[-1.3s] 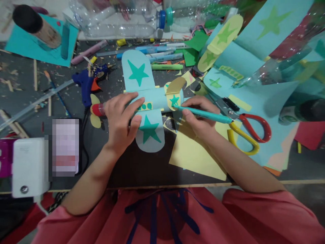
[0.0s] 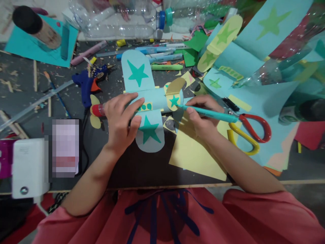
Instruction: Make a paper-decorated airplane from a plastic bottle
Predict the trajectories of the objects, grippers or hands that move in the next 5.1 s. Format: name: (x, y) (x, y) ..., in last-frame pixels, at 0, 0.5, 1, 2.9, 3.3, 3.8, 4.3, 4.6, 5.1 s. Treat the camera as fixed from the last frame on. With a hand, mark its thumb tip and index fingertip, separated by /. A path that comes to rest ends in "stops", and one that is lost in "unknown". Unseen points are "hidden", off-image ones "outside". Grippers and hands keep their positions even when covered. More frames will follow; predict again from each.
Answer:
bottle airplane with teal stars: (144, 102) (144, 102) (144, 102) (139, 101) (139, 103) (155, 72) (155, 67) (141, 67) (155, 74)
teal marker: (209, 113) (209, 114) (212, 121) (196, 107) (195, 104) (218, 95) (191, 112) (176, 132) (213, 108)
left hand: (138, 118)/(146, 100) (139, 118)/(146, 101) (139, 119)/(146, 101) (124, 111)/(117, 79) (111, 107)/(81, 73) (96, 119)/(84, 82) (154, 113)/(152, 95) (149, 109)/(135, 91) (143, 109)/(129, 90)
right hand: (187, 106)/(185, 110) (187, 107)/(185, 110) (195, 114)/(217, 84) (180, 100)/(183, 86) (179, 104)/(179, 87) (188, 105)/(205, 75) (167, 118)/(183, 95) (163, 138)/(156, 126) (208, 105)/(204, 101)

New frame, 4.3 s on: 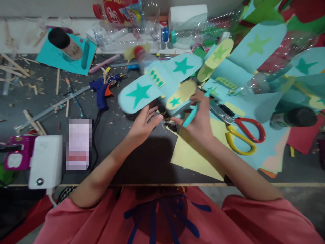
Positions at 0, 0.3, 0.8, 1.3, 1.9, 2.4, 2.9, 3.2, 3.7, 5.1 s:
bottle airplane with teal stars: (161, 77) (150, 77) (161, 83) (160, 81) (149, 86) stops
teal marker: (192, 115) (180, 132) (211, 113) (206, 112) (211, 110) (207, 110) (190, 122) (179, 124) (186, 116) (197, 105)
clear marker cap: hidden hidden hidden hidden hidden hidden (175, 117) (166, 123) (159, 117) (178, 97)
left hand: (160, 115)/(158, 100) (155, 112)/(143, 96) (149, 112)/(138, 95) (146, 106)/(131, 83) (130, 101)/(114, 76) (149, 124)/(163, 115) (164, 121)/(166, 116) (169, 123)/(170, 117) (166, 118)/(162, 114) unknown
right hand: (170, 121)/(185, 101) (166, 137)/(161, 126) (207, 110)/(203, 107) (207, 111)/(196, 109) (208, 109)/(207, 108) (211, 106)/(200, 109) (181, 121)/(189, 118) (167, 126)/(176, 120) (179, 113)/(178, 114) (199, 107)/(186, 106)

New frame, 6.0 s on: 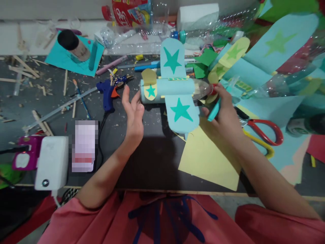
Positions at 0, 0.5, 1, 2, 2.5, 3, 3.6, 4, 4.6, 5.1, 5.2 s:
bottle airplane with teal stars: (175, 88) (168, 87) (168, 88) (174, 81) (199, 64) (195, 68) (192, 65) (184, 80) (180, 105) (173, 99) (172, 100)
teal marker: (216, 108) (215, 107) (218, 127) (184, 146) stops
clear marker cap: (232, 84) (228, 83) (209, 102) (181, 114) (170, 119) stops
left hand: (139, 109)/(127, 87) (133, 101)/(128, 87) (133, 102)/(131, 88) (136, 102)/(136, 90) (144, 106)/(145, 94) (150, 108)/(153, 97) (162, 112)/(154, 111) (150, 104)/(139, 97) (132, 104)/(132, 88) (130, 94)/(126, 91) (127, 92)/(124, 95)
right hand: (201, 111)/(211, 87) (200, 114)/(201, 97) (204, 121)/(197, 121) (195, 103)/(195, 81) (194, 101)/(205, 82) (182, 103)/(182, 84) (178, 108)/(162, 99) (171, 122)/(154, 113) (214, 96)/(214, 81) (207, 102)/(204, 86) (210, 101)/(203, 88)

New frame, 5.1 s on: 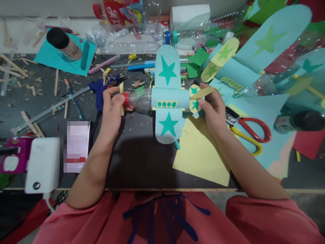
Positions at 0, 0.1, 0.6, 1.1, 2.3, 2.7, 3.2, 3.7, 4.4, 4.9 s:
bottle airplane with teal stars: (166, 99) (165, 99) (171, 96) (170, 95) (163, 95) (176, 86) (215, 57) (287, 2) (278, 4) (278, 4)
clear bottle with green cap: (207, 30) (207, 30) (207, 30) (207, 30) (207, 30) (207, 30) (207, 30) (207, 30) (211, 13) (162, 100)
left hand: (123, 94)/(119, 91) (119, 91)/(117, 95) (126, 94)/(121, 100) (131, 96)/(121, 101) (120, 98)/(115, 100) (114, 91)/(116, 98) (117, 91)/(121, 97) (119, 94)/(123, 98) (132, 98)/(133, 101) (155, 117)/(153, 102)
right hand: (198, 101)/(196, 86) (202, 100)/(195, 88) (211, 96)/(208, 86) (209, 96)/(206, 79) (200, 100)/(199, 82) (213, 85)/(218, 74) unknown

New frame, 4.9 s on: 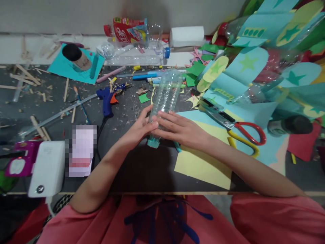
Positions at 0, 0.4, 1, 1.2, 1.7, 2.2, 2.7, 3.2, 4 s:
teal marker: (178, 147) (168, 127) (168, 81) (168, 81) (168, 81) (168, 81) (168, 81) (168, 81) hidden
clear bottle with green cap: (165, 105) (140, 84) (150, 87) (152, 98) (158, 110) (158, 110) (158, 110) hidden hidden
light blue paper sheet: (226, 130) (226, 130) (227, 123) (228, 123) (235, 124) (227, 129) (193, 145) (141, 136) (182, 113)
yellow paper sheet: (204, 159) (204, 159) (205, 153) (205, 151) (213, 155) (210, 157) (222, 149) (216, 150) (220, 161)
left hand: (158, 121)/(156, 107) (134, 103)/(134, 95) (141, 109)/(138, 97) (145, 117)/(140, 100) (192, 136)/(186, 138) (188, 136)/(182, 141) (166, 140)/(160, 147) (102, 144)/(87, 157) (156, 147)/(150, 148)
right hand: (166, 132)/(149, 137) (170, 135)/(175, 137) (183, 118)/(183, 118) (183, 117)/(185, 116) (186, 116)/(186, 112) (192, 136)/(189, 118) (209, 125)/(209, 107) (200, 132)/(196, 116) (219, 123)/(232, 105)

